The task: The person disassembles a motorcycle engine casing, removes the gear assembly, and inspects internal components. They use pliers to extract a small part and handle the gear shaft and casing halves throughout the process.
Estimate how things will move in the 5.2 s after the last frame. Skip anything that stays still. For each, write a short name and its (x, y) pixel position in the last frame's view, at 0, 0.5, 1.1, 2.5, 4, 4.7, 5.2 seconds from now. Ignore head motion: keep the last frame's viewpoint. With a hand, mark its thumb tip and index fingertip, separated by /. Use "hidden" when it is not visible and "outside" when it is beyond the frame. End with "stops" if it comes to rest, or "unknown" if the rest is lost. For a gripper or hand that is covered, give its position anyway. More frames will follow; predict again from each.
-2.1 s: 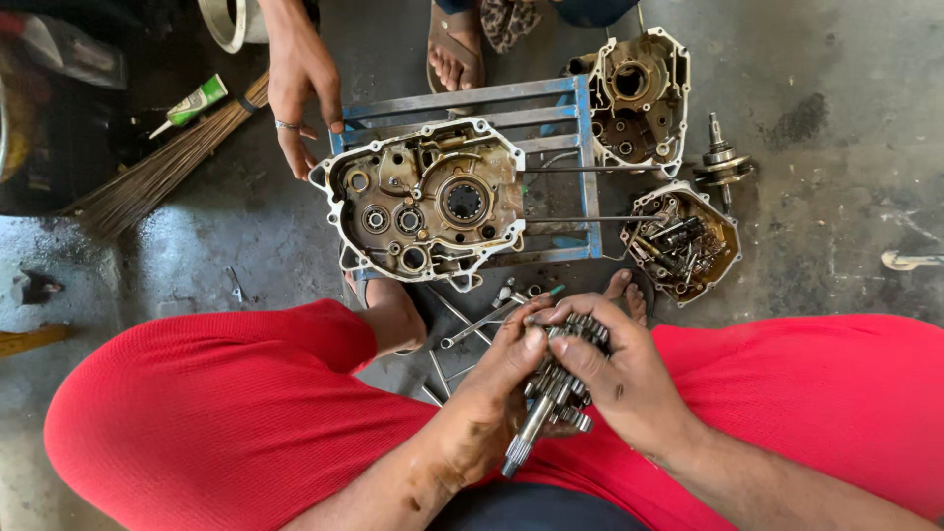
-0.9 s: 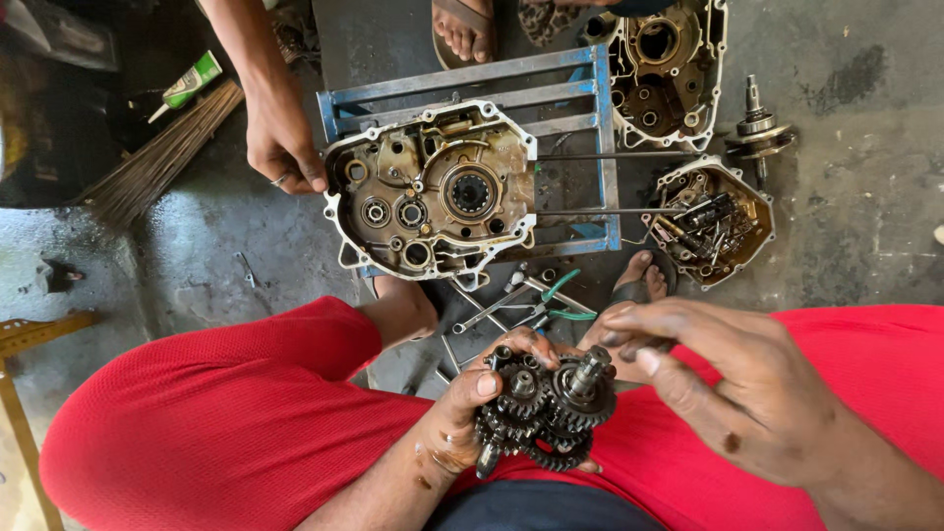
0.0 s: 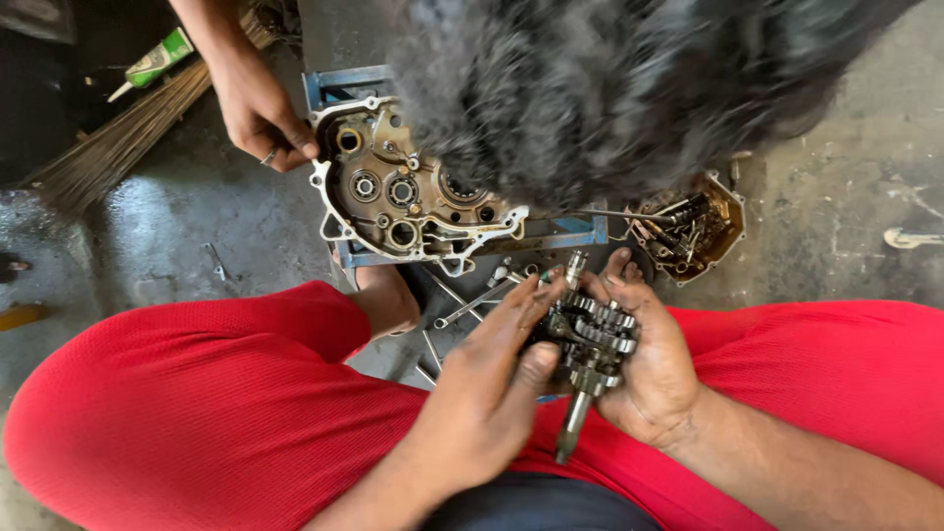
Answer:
transmission gear and shaft assembly: (587, 347) (626, 370) (619, 369) (611, 366) (647, 377) (652, 379) (651, 405)
dark metal shift fork: hidden hidden hidden hidden (569, 375) (582, 399) (635, 456)
left hand: (552, 351)/(548, 287) (563, 379)/(572, 339) (576, 377)/(578, 339) (569, 357)/(578, 326) (562, 389)/(573, 358) (564, 424)/(562, 346) (621, 506)/(596, 365)
right hand: (615, 279)/(574, 271) (676, 315)/(601, 291) (692, 306)/(599, 287) (661, 319)/(601, 305) (706, 338)/(619, 313) (719, 334)/(625, 318) (743, 362)/(641, 341)

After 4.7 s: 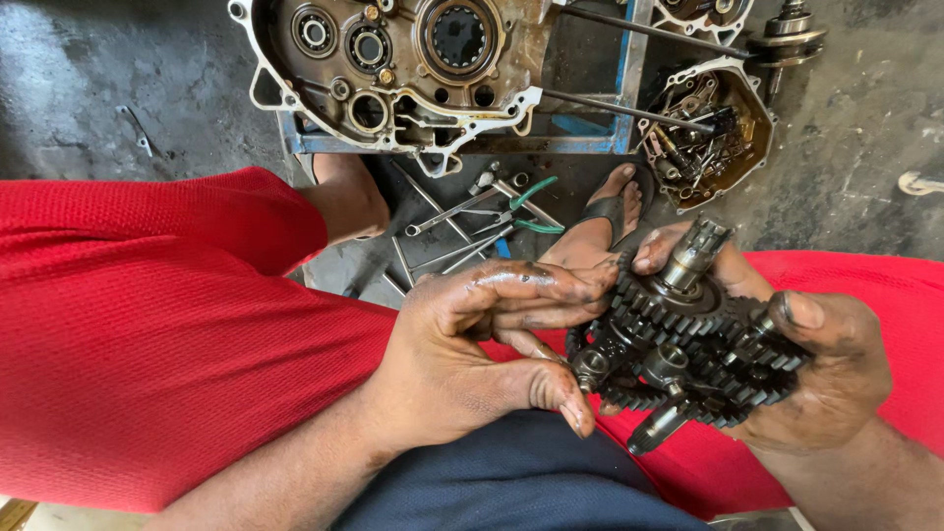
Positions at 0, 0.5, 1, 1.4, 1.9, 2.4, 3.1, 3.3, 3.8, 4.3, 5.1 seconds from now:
transmission gear and shaft assembly: (687, 342) (674, 369) (697, 406) (686, 385) (649, 378) (656, 396) (685, 399) (681, 399) (675, 364) (681, 351) (685, 370)
dark metal shift fork: (593, 358) (632, 414) (651, 466) (664, 431) (601, 418) (566, 395) (549, 323) (552, 331) (540, 366) (537, 350) (596, 407)
left hand: (566, 388)/(573, 287) (633, 501)/(619, 319) (623, 527)/(632, 365) outside/(619, 346) (608, 487)/(590, 323) (562, 422)/(576, 310) (526, 303)/(536, 294) (543, 301)/(558, 324) (536, 392)/(560, 320) (535, 360)/(566, 330) (569, 427)/(603, 371)
right hand: (802, 296)/(652, 255) (800, 327)/(657, 282) (822, 380)/(661, 334) (796, 320)/(654, 308) (742, 342)/(599, 299) (763, 352)/(607, 317) (809, 384)/(638, 338) (801, 372)/(634, 336) (777, 306)/(627, 281) (797, 288)/(648, 266) (799, 300)/(641, 276)

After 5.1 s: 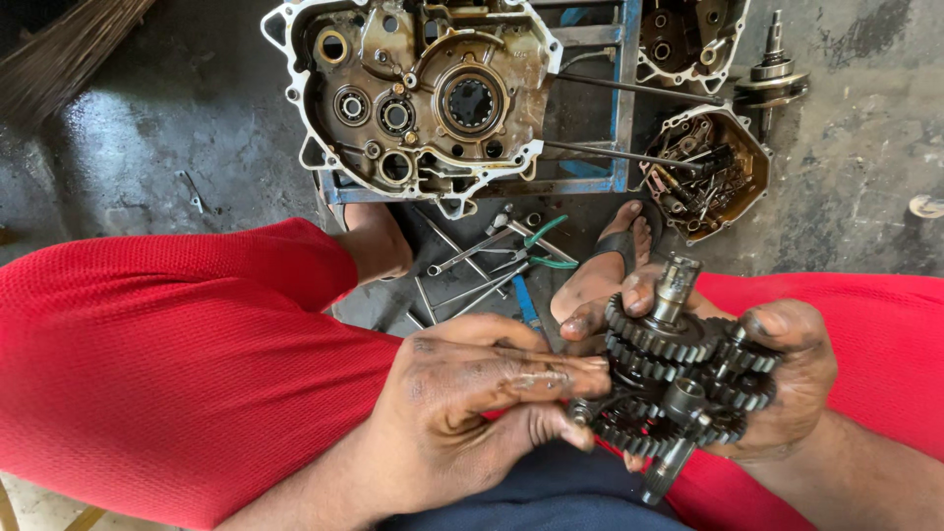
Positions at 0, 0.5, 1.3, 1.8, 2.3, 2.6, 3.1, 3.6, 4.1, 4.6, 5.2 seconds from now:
transmission gear and shaft assembly: (681, 378) (697, 386) (703, 388) (693, 391) (686, 426) (688, 430) (664, 409) (650, 399) (652, 344) (657, 335) (646, 337)
dark metal shift fork: (597, 406) (616, 391) (614, 377) (615, 418) (636, 485) (638, 487) (636, 455) (644, 445) (675, 379) (679, 364) (652, 373)
left hand: (576, 427)/(600, 372) (569, 403)/(570, 376) (549, 365)/(550, 291) (570, 436)/(567, 338) (598, 516)/(586, 439) (601, 514)/(590, 440) (586, 503)/(638, 482) (623, 497)/(570, 450) (549, 386)/(498, 392) (523, 356)/(492, 367) (618, 442)/(576, 391)
right hand: (774, 309)/(637, 296) (786, 308)/(662, 314) (799, 317)/(668, 319) (798, 337)/(656, 328) (789, 436)/(642, 394) (792, 439)/(641, 401) (750, 418)/(620, 377) (723, 412)/(612, 370) (739, 296)/(624, 275) (746, 273)/(633, 262) (723, 283)/(605, 265)

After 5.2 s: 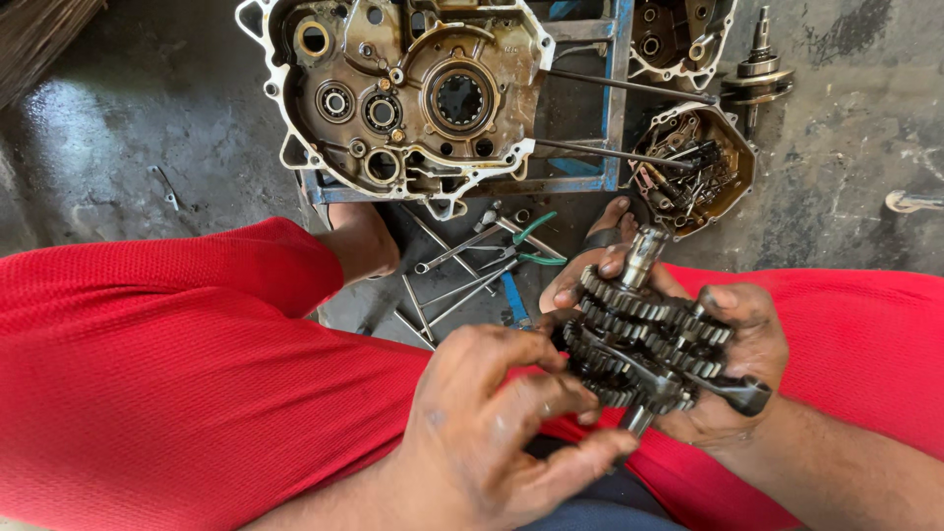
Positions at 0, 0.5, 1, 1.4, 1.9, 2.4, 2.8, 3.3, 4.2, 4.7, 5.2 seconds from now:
transmission gear and shaft assembly: (643, 344) (617, 362) (611, 309) (716, 247) (704, 173) (690, 163) (677, 158) (684, 169) (657, 187) stops
crankcase half with long studs: (410, 97) (410, 97) (410, 97) (410, 97) (410, 97) (410, 97) (410, 97) (410, 97) (430, 100) (439, 101) (441, 104)
dark metal shift fork: (649, 381) (606, 398) hidden hidden hidden hidden hidden hidden hidden hidden hidden
left hand: (616, 452)/(573, 402) (625, 453)/(627, 437) (528, 480)/(483, 436) (600, 517)/(558, 473) (554, 360)/(535, 338) (553, 368)/(539, 349) (594, 385)/(580, 368) (371, 519)/(316, 480) (317, 128)/(240, 14) (316, 114)/(257, 24) (308, 148)/(291, 87)
right hand: (721, 290)/(600, 270) (678, 320)/(573, 297) (652, 262)/(574, 256) (712, 204)/(671, 214) (698, 127)/(683, 140) (667, 134)/(668, 139) (647, 148)/(689, 126) (657, 173)/(681, 133) (605, 167)/(614, 69) (626, 158)/(627, 59) (641, 161)/(619, 56)

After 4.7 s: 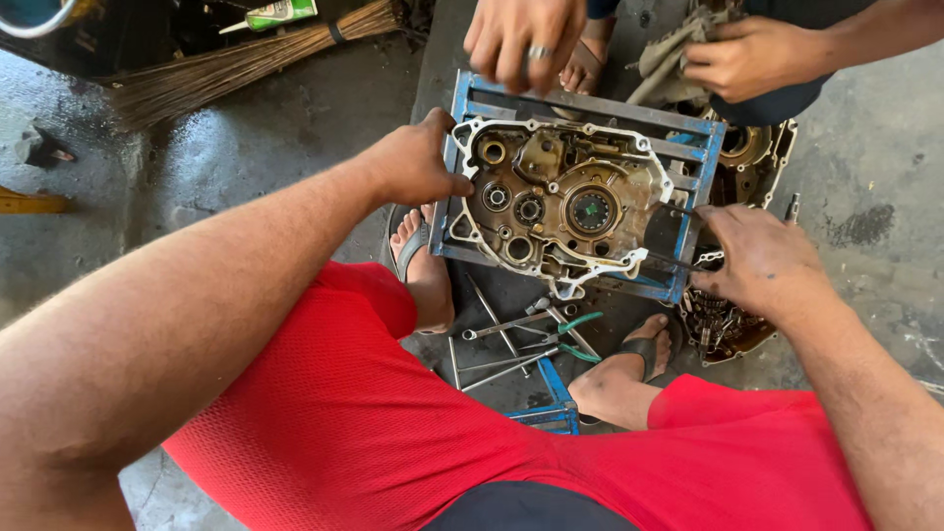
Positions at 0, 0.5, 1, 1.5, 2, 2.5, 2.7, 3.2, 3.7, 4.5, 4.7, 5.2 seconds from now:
green-handled pliers: (558, 338) (558, 338) (558, 338) (558, 338) (558, 338) (558, 338) (558, 338) (558, 338) (547, 352) (518, 244) (523, 235) (545, 229)
crankcase half with long studs: (558, 204) (562, 207) (562, 206) (559, 229) (561, 238) (560, 230) stops
left hand: (468, 191)/(442, 121) (463, 214)/(455, 168) (462, 203)/(460, 168) (466, 249)/(447, 205) (462, 269)/(459, 226) (457, 252)/(455, 233) (462, 237)/(462, 216) (434, 169)/(417, 162) (437, 181)/(444, 125) (450, 210)/(466, 195) stops
right hand: (694, 281)/(706, 209) (707, 286)/(704, 206) (697, 298)/(702, 227) (724, 307)/(720, 230) (711, 255)/(706, 211) (684, 286)/(668, 272) (668, 377)/(655, 367) (564, 352)/(554, 339) (541, 364)/(550, 353) (524, 248)/(500, 273) (532, 241)/(508, 261) (558, 233)/(534, 254)

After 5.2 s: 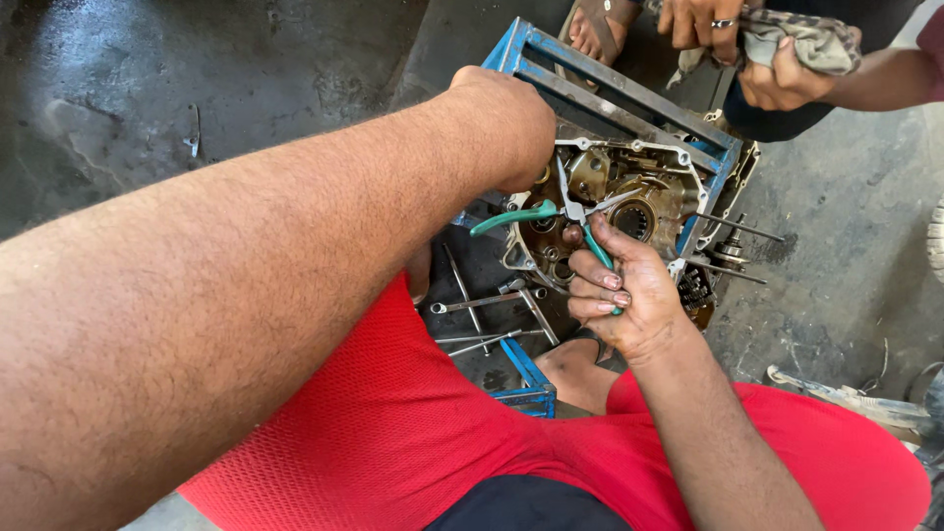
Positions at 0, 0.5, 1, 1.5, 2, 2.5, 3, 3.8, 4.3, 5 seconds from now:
green-handled pliers: (574, 212) (579, 210) (607, 272) (602, 267) (611, 275) (518, 334) (507, 310) stops
left hand: (501, 176)/(512, 155) (500, 171)/(511, 149) (499, 170)/(509, 152) (498, 173)/(498, 152) (485, 162)/(475, 150) (508, 161)/(499, 146) (733, 105)/(686, 61) (521, 172)/(503, 136) (632, 200)/(628, 117) (600, 260)/(601, 206)
right hand: (604, 219)/(580, 238) (601, 220)/(579, 235) (628, 297)/(587, 288) (635, 283)/(598, 291) (648, 289)/(611, 297) (527, 354)/(535, 344) (648, 366)/(605, 317) (609, 331)/(615, 299) (667, 299)/(693, 244) (753, 205)/(744, 220)

